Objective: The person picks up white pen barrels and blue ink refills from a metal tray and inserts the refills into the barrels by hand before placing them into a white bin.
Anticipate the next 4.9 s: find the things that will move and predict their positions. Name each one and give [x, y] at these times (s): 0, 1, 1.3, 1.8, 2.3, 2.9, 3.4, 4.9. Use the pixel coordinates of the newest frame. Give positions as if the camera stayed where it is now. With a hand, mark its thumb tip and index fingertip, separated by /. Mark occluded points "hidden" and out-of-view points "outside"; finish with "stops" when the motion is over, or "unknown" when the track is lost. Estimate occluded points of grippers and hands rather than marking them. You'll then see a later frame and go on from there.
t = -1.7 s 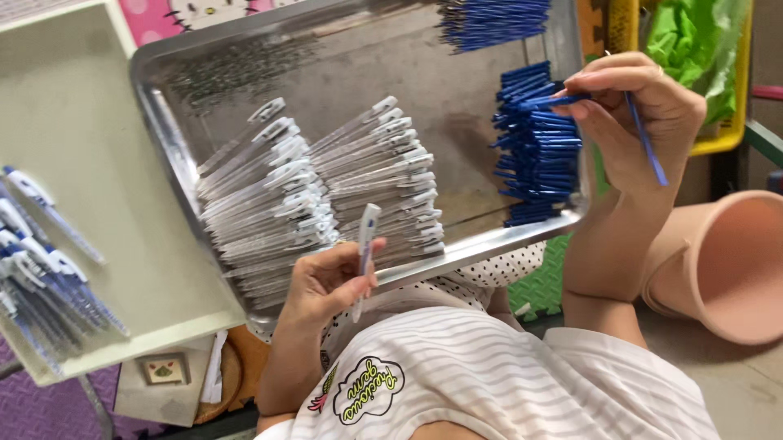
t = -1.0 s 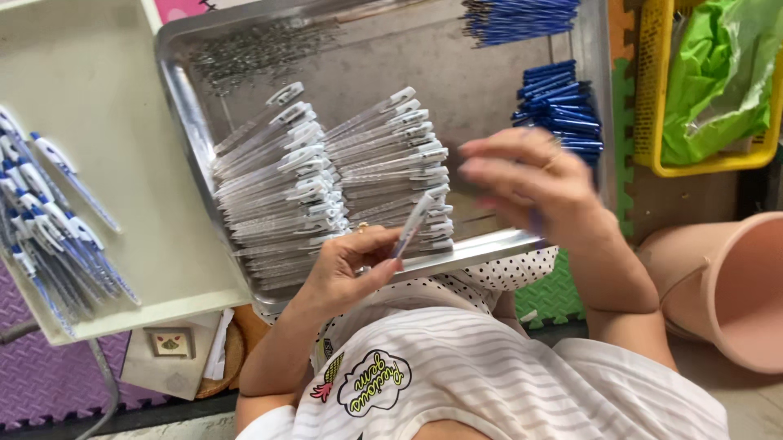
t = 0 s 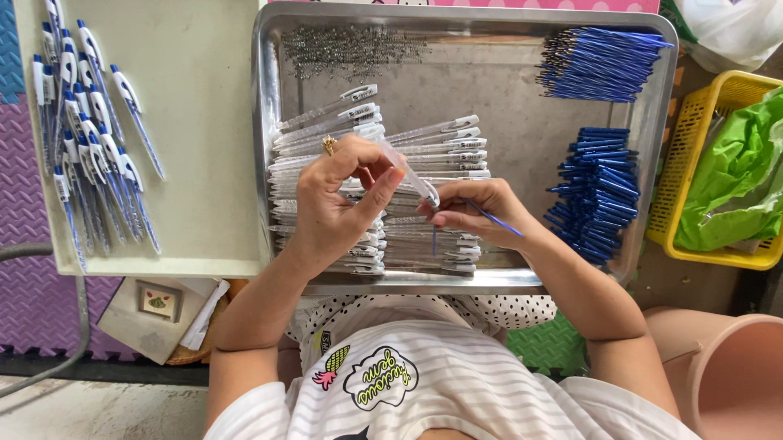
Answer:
thin blue ink refill: [485, 214] [526, 174] [430, 58] [482, 243] [634, 100] [495, 236] [503, 186] [482, 307]
clear pen barrel with white clip: [407, 172] [425, 232] [376, 235] [365, 223] [391, 222] [408, 222] [439, 167] hidden
thin blue ink refill: [434, 232] [457, 262] [426, 254] [409, 220] [601, 73] hidden hidden hidden
left hand: [403, 171]/[396, 171] [461, 252]/[458, 241] [418, 246]/[419, 238] [405, 226]/[401, 208] [393, 219]/[387, 214] [408, 225]/[385, 192] [112, 218]/[22, 219] [414, 271]/[407, 221]
right hand: [433, 218]/[425, 204] [467, 150]/[462, 138] [412, 30]/[409, 32] [438, 224]/[429, 210] [615, 72]/[614, 70] [454, 217]/[448, 210] [472, 171]/[469, 160] [407, 265]/[402, 278]

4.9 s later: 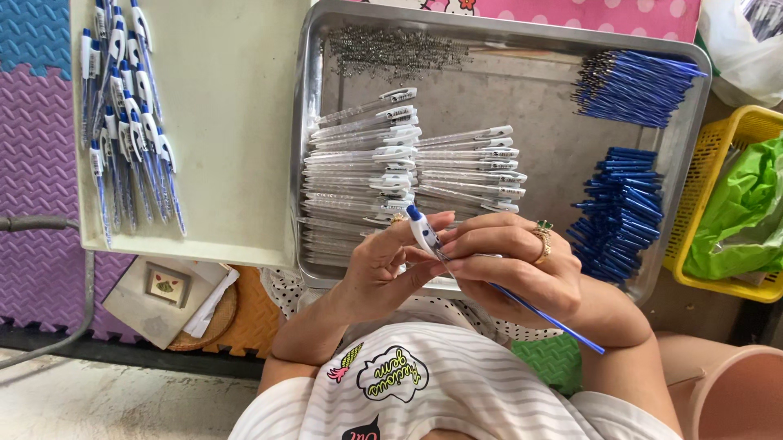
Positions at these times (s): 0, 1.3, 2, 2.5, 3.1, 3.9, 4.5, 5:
thin blue ink refill: [526, 304] [489, 342] [551, 209] [591, 208] [686, 281] [605, 259] [528, 214] [538, 204]
clear pen barrel with white clip: [429, 243] [421, 248] [467, 275] [466, 294] [467, 272] [479, 262] [428, 185] [383, 165]
blue pen plunger: [414, 213] [407, 240] [476, 225] [501, 220] [596, 236] hidden hidden hidden
thin blue ink refill: hidden hidden [467, 278] [466, 297] [467, 276] [477, 265] [450, 191] [469, 188]
left hand: [443, 269]/[441, 220] [435, 253]/[435, 229] [470, 295]/[487, 256] [467, 314]/[497, 272] [463, 293]/[481, 240] [470, 282]/[490, 234] [417, 188]/[427, 168] [356, 163]/[368, 151]
right hand: [451, 259]/[448, 271] [441, 257]/[439, 280] [465, 225]/[477, 223] [512, 183]/[497, 187] [623, 227]/[621, 229] [556, 232]/[540, 216] [481, 210]/[474, 202] [490, 193]/[485, 187]

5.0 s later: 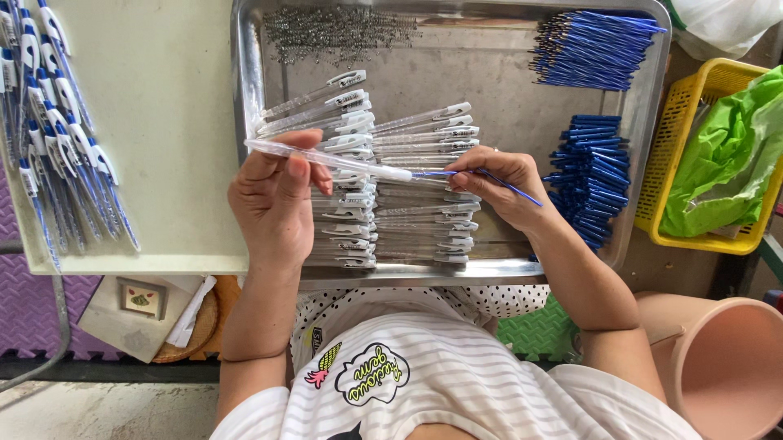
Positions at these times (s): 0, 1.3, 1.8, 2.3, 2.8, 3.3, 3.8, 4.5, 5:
thin blue ink refill: [504, 185] [632, 135] [638, 81] [582, 143] [492, 133] [467, 122] [386, 90] [489, 97] [457, 107]
clear pen barrel with white clip: [329, 160] [382, 6] [326, 109] [386, 158] [440, 106] [415, 107] hidden hidden hidden
thin blue ink refill: [433, 174] [590, 69] [604, 37] hidden hidden hidden hidden hidden hidden
bunch of clear pen barrels with white clips: [314, 95] [314, 95] [314, 95] [314, 95] [314, 95] [314, 95] [316, 92] [432, 84] [413, 97]
left hand: [298, 162]/[312, 146] [390, 26]/[383, 9] [328, 94]/[332, 85] [375, 163]/[374, 144] [233, 141]/[187, 100] [69, 169]/[29, 148] [73, 155]/[46, 134] [38, 159]/[10, 140] [32, 124]/[22, 99]
right hand: [454, 176]/[450, 171] [599, 92]/[602, 85] [629, 40]/[626, 34] [542, 117]/[541, 95] [472, 102]/[465, 97] [448, 109]/[436, 93] [362, 75]/[359, 68] [466, 77]/[460, 62] [431, 96]/[419, 86]

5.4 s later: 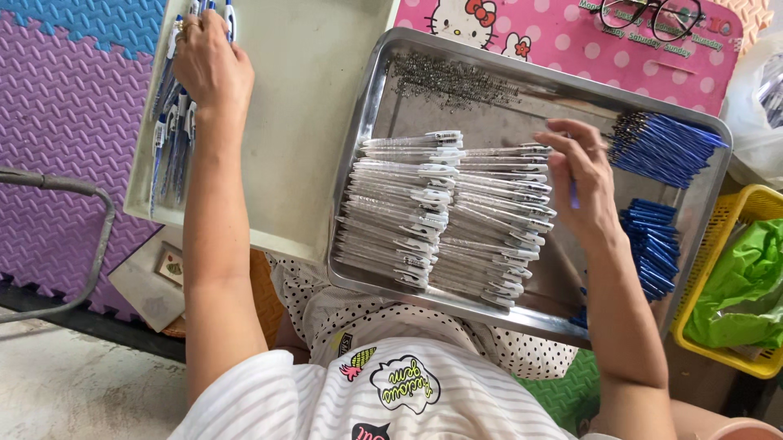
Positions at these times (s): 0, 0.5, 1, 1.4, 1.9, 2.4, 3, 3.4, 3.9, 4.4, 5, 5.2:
thin blue ink refill: [573, 189] [650, 189] [577, 299] [557, 303] [563, 329] [544, 343] [578, 247] [630, 246] [689, 226] [745, 293] [678, 265] [667, 256]
clear pen barrel with white clip: [196, 31] [297, 68] [478, 242] [491, 250] [486, 254] [488, 246] [508, 272] [496, 303] [478, 295] [438, 264] [467, 278] [462, 275]
blue pen plunger: hidden outside [469, 203] [478, 225] [469, 242] [475, 224] [535, 241] [562, 239] [642, 214] [690, 247] hidden hidden
thin blue ink refill: hidden [302, 96] [484, 257] hidden hidden hidden hidden [499, 300] [538, 255] [483, 223] [520, 243] [508, 243]
left hand: [229, 47]/[221, 31] [292, 70]/[292, 36] [482, 266]/[482, 220] [485, 270]/[483, 236] [485, 270]/[481, 239] [483, 268]/[478, 234] [500, 292]/[510, 258] [494, 313]/[514, 284] [475, 310]/[500, 281] [434, 278]/[453, 247] [458, 291]/[485, 261] [452, 290]/[477, 259]
right hand: [557, 155]/[538, 141] [591, 182]/[613, 179] [512, 266]/[535, 278] [507, 262]/[519, 274] [505, 269]/[514, 279] [500, 262]/[503, 279] [544, 254]/[533, 235] [591, 219]/[563, 222] [686, 197]/[659, 189] [708, 259]/[715, 256] [622, 249]/[651, 233] [607, 249]/[637, 226]

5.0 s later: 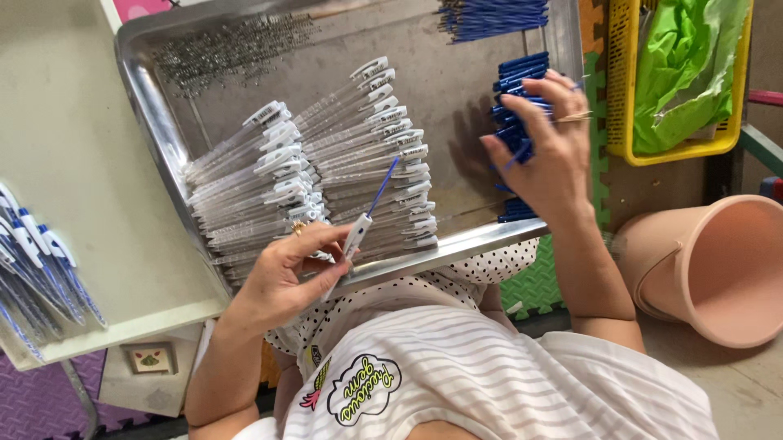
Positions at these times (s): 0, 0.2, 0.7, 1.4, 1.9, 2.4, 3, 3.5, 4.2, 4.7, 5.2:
thin blue ink refill: [551, 119] [546, 109] [439, 190] [526, 121] [462, 161] [477, 133] outside [507, 39] [441, 182] [502, 143] [576, 94]
clear pen barrel with white clip: [346, 254] [342, 253] [354, 243] [317, 211] [370, 191] [308, 92] [249, 9] [333, 73] [369, 180] hidden hidden
thin blue ink refill: [382, 188] [371, 194] [380, 207] [444, 139] [407, 169] [425, 104] outside hidden hidden hidden hidden
left hand: [345, 271]/[354, 228] [340, 273]/[348, 229] [346, 262]/[361, 222] [320, 237]/[331, 198] [362, 180]/[374, 176] [313, 82]/[306, 88] [243, 11]/[257, 12] [334, 50]/[337, 32] outside outside [31, 195]/outside
right hand: [494, 131]/[511, 99] [490, 132]/[504, 93] [400, 209]/[386, 196] [481, 113]/[471, 115] [430, 150]/[419, 152] [442, 94]/[440, 99] outside [465, 10]/[460, 5] [409, 179]/[404, 171] [581, 81]/[541, 89] [577, 99]/[585, 95]

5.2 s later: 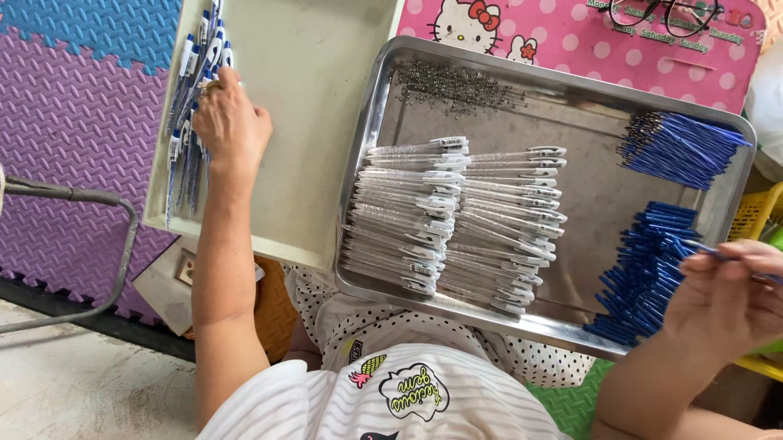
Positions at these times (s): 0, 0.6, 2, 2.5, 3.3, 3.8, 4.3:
thin blue ink refill: [740, 260] [632, 272] [618, 256] [611, 327] [577, 370] [654, 319] [604, 248]
white and blue click pen: hidden [237, 87] [513, 275] [506, 264] [505, 261] [494, 259] [521, 281]
left hand: [249, 109]/[234, 84] [237, 93]/[239, 67] [502, 296]/[519, 220] [499, 288]/[508, 225] [501, 282]/[507, 242] [498, 286]/[493, 232] [513, 308]/[518, 265]
right hand: [737, 265]/[750, 265] [571, 268]/[574, 263] [537, 268]/[551, 262] [529, 281]/[538, 286] [522, 291]/[518, 295] [620, 280]/[571, 248] [552, 231]/[541, 238]

